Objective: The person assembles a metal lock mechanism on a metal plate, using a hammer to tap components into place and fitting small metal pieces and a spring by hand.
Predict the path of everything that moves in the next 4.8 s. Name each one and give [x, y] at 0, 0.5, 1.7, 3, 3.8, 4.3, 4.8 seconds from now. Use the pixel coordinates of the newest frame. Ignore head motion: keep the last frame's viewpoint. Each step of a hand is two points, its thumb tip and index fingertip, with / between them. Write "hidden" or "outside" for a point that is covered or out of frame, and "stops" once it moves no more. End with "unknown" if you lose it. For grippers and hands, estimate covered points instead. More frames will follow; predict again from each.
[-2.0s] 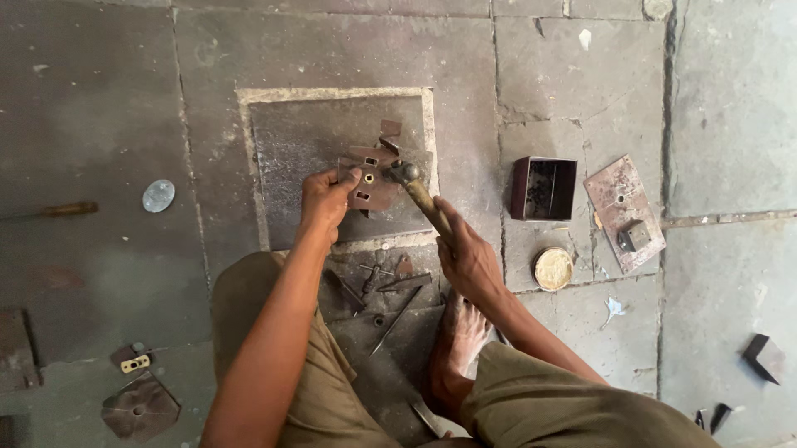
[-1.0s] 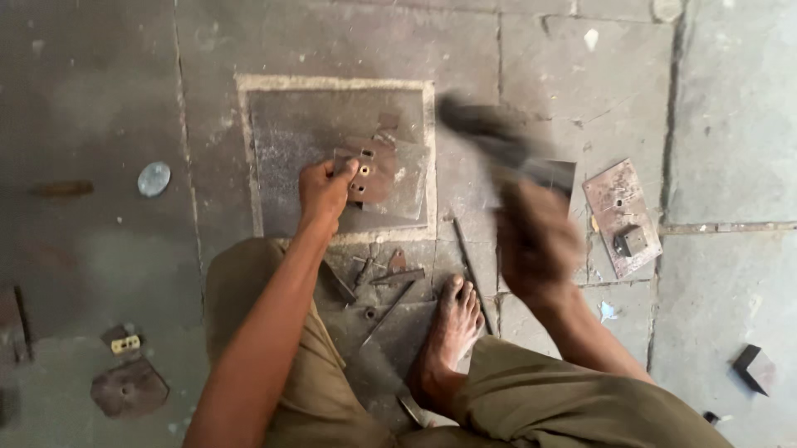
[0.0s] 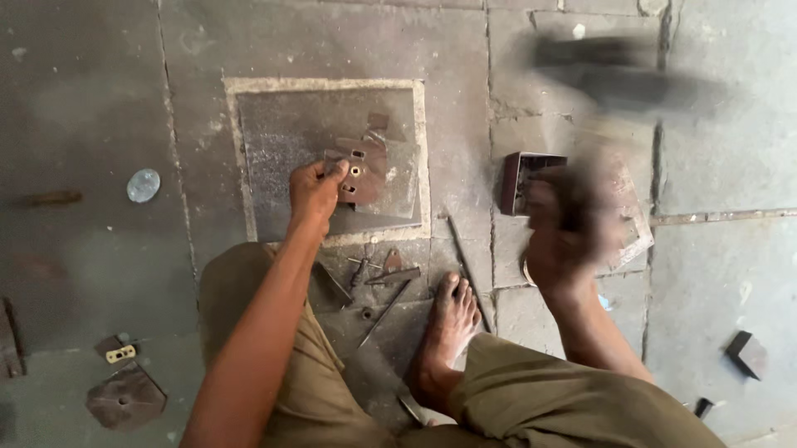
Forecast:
ball-peen hammer with wooden handle: [598, 112] [545, 152] [406, 184] [411, 196] [446, 273] [450, 286] [450, 286]
octagonal metal lock plate with brass insert: [357, 172] [361, 168] [359, 171] [352, 179] [346, 177] [384, 194] [410, 191]
rectangular rusty plate with lock box: [626, 224] [626, 224] [626, 224] [626, 224] [626, 224] [611, 200] [608, 195]
left hand: [346, 163]/[348, 171] [348, 161]/[351, 170] [351, 164]/[345, 182] [346, 172]/[347, 170] [336, 173]/[333, 169] [374, 187]/[375, 184] [396, 190]/[402, 185]
right hand: [543, 195]/[541, 194] [513, 221]/[520, 195] [419, 226]/[418, 185] [423, 225]/[421, 186] [452, 309]/[456, 280] [596, 240]/[613, 214] [612, 241]/[598, 215]

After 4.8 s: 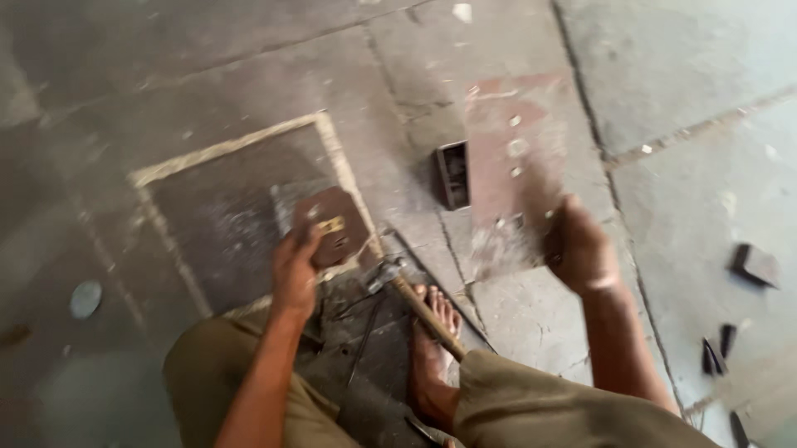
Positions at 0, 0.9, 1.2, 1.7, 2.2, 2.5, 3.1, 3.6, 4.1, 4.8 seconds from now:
octagonal metal lock plate with brass insert: [331, 228] hidden hidden hidden [327, 233] [328, 235] [333, 241] [344, 244] [344, 259] [348, 248]
rectangular rusty plate with lock box: [517, 174] [343, 260] [342, 260] [343, 259] [399, 187] [350, 140] [352, 157] stops
left hand: [313, 233]/[324, 223] [314, 238]/[330, 232] [311, 238]/[331, 232] [312, 239]/[332, 232] [279, 239]/[319, 221] [301, 233]/[323, 225] [318, 240]/[326, 246] [310, 234]/[338, 235] [320, 245]/[346, 251] [334, 260]/[324, 235]
right hand: [538, 218]/[524, 192] [372, 282]/[374, 257] [370, 282]/[367, 263] [372, 289]/[372, 257] [427, 229]/[441, 185] [380, 185]/[360, 161] [462, 184]/[456, 166] [435, 204]/[434, 196] [346, 253]/[345, 243] [368, 258]/[358, 237]

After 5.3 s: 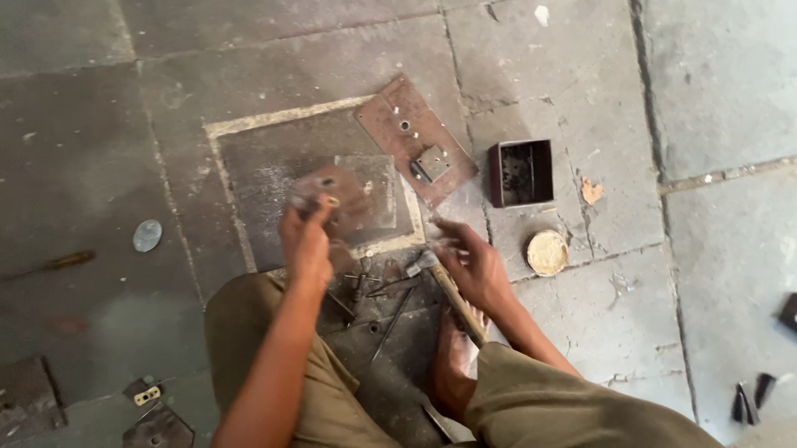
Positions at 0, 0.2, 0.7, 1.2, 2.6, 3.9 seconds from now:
ball-peen hammer with wooden handle: [446, 286] [439, 283] [388, 194] [383, 187] [408, 170] [406, 189]
octagonal metal lock plate with brass insert: [331, 200] [323, 203] [329, 192] [330, 190] [330, 201] [322, 179]
left hand: [324, 199]/[322, 190] [310, 189]/[308, 187] [325, 185]/[318, 188] [322, 182]/[315, 183] [324, 183]/[316, 186] [319, 177]/[307, 170]
right hand: [440, 251]/[442, 227] [445, 311]/[462, 295] [404, 232]/[396, 193] [406, 229]/[392, 196] [436, 216]/[432, 192] [418, 227]/[417, 185]

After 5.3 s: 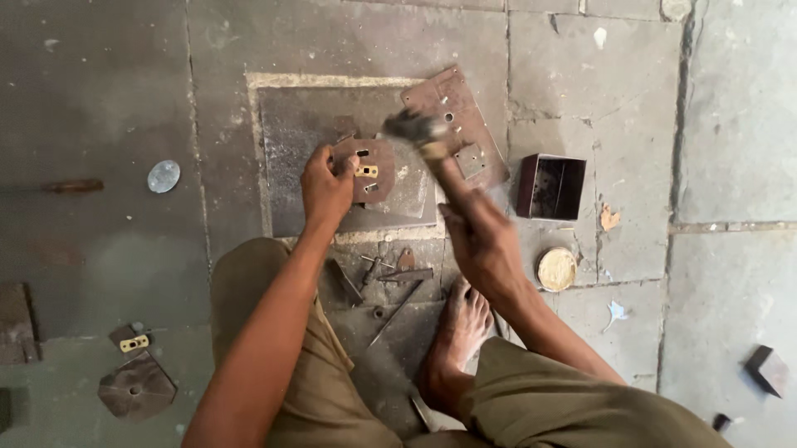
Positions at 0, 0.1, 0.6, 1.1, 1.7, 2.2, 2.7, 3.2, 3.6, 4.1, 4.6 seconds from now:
ball-peen hammer with wooden handle: [438, 159] [476, 159] [409, 192] [438, 171] [537, 197] [502, 200] [456, 207] [447, 212] [453, 197] [474, 188] [496, 193]
octagonal metal lock plate with brass insert: [365, 171] [366, 162] [362, 164] [361, 157] [392, 159] [399, 152] [398, 152] [397, 150] [397, 152] stops
left hand: [357, 151]/[338, 144] [355, 151]/[339, 147] [355, 153]/[339, 150] [353, 149]/[340, 147] [396, 157]/[361, 140] [396, 154]/[367, 146] [395, 155]/[366, 145] [394, 156]/[363, 146] [393, 155]/[361, 148] [394, 155]/[362, 144] [387, 160]/[354, 146]
right hand: [447, 211]/[448, 177] [470, 206]/[486, 175] [420, 222]/[417, 184] [446, 219]/[456, 178] [519, 237]/[527, 245] [499, 248]/[508, 252] [449, 240]/[456, 241] [443, 248]/[448, 246] [463, 233]/[463, 236] [458, 231]/[461, 236] [468, 220]/[467, 218]

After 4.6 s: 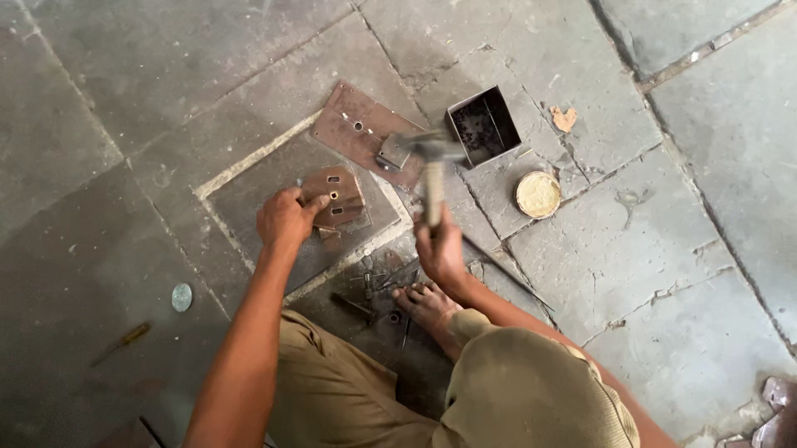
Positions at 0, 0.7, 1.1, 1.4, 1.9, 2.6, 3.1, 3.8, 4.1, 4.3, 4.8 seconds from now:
ball-peen hammer with wooden handle: [433, 180] [397, 215] [405, 204] [412, 190] [399, 185] [394, 210] [397, 222] [317, 182] [319, 191] [332, 219] [412, 229]
octagonal metal lock plate with brass insert: [333, 195] [330, 197] [328, 198] [328, 197] [330, 203] [328, 202] [327, 206] [291, 209] [293, 209] [296, 212] [322, 218]
left hand: [329, 204]/[302, 206] [327, 200]/[302, 205] [324, 199]/[299, 205] [323, 203]/[300, 209] [325, 204]/[301, 208] [326, 205]/[300, 211] [325, 207]/[299, 210] [279, 213]/[271, 217] [283, 217]/[273, 221] [284, 216]/[273, 219] [311, 206]/[304, 197]
right hand: [416, 219]/[422, 216] [411, 246]/[425, 244] [416, 241]/[428, 240] [415, 239]/[426, 236] [402, 229]/[414, 229] [401, 245]/[413, 247] [401, 259]/[411, 260] [365, 229]/[347, 188] [359, 231]/[341, 195] [371, 248]/[348, 219] [432, 274]/[435, 239]

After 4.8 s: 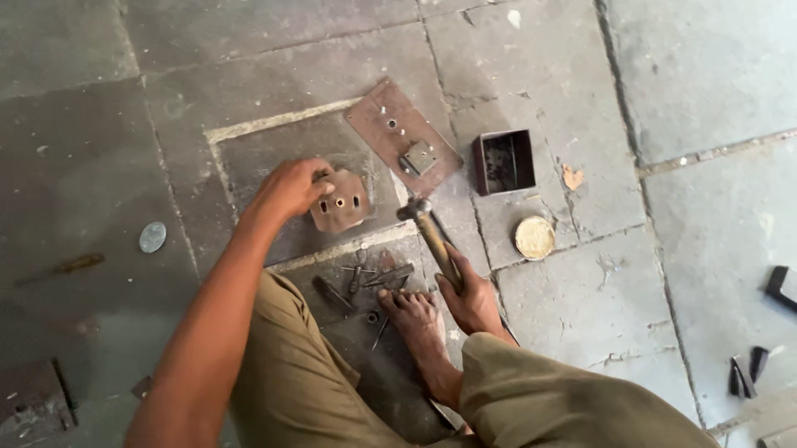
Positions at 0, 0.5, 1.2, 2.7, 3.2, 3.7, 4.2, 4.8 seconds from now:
ball-peen hammer with wooden handle: [430, 234] [460, 250] [461, 196] [512, 194] [419, 184] [459, 177] [417, 216] [420, 186]
octagonal metal lock plate with brass insert: [339, 202] [347, 187] [349, 183] [353, 185] [351, 187] [342, 186] [353, 197] [350, 191]
left hand: [332, 187]/[325, 176] [330, 183]/[297, 185] [349, 165]/[330, 160] [348, 171]/[329, 159] [345, 171]/[329, 164] [336, 173]/[316, 185] [346, 170]/[328, 162] [345, 168]/[327, 160]
right hand: [439, 281]/[449, 248] [459, 291]/[474, 262] [458, 242]/[467, 239] [461, 232]/[459, 231] [421, 222]/[425, 224] [444, 217]/[444, 229] [422, 251]/[433, 254] [418, 223]/[425, 229]

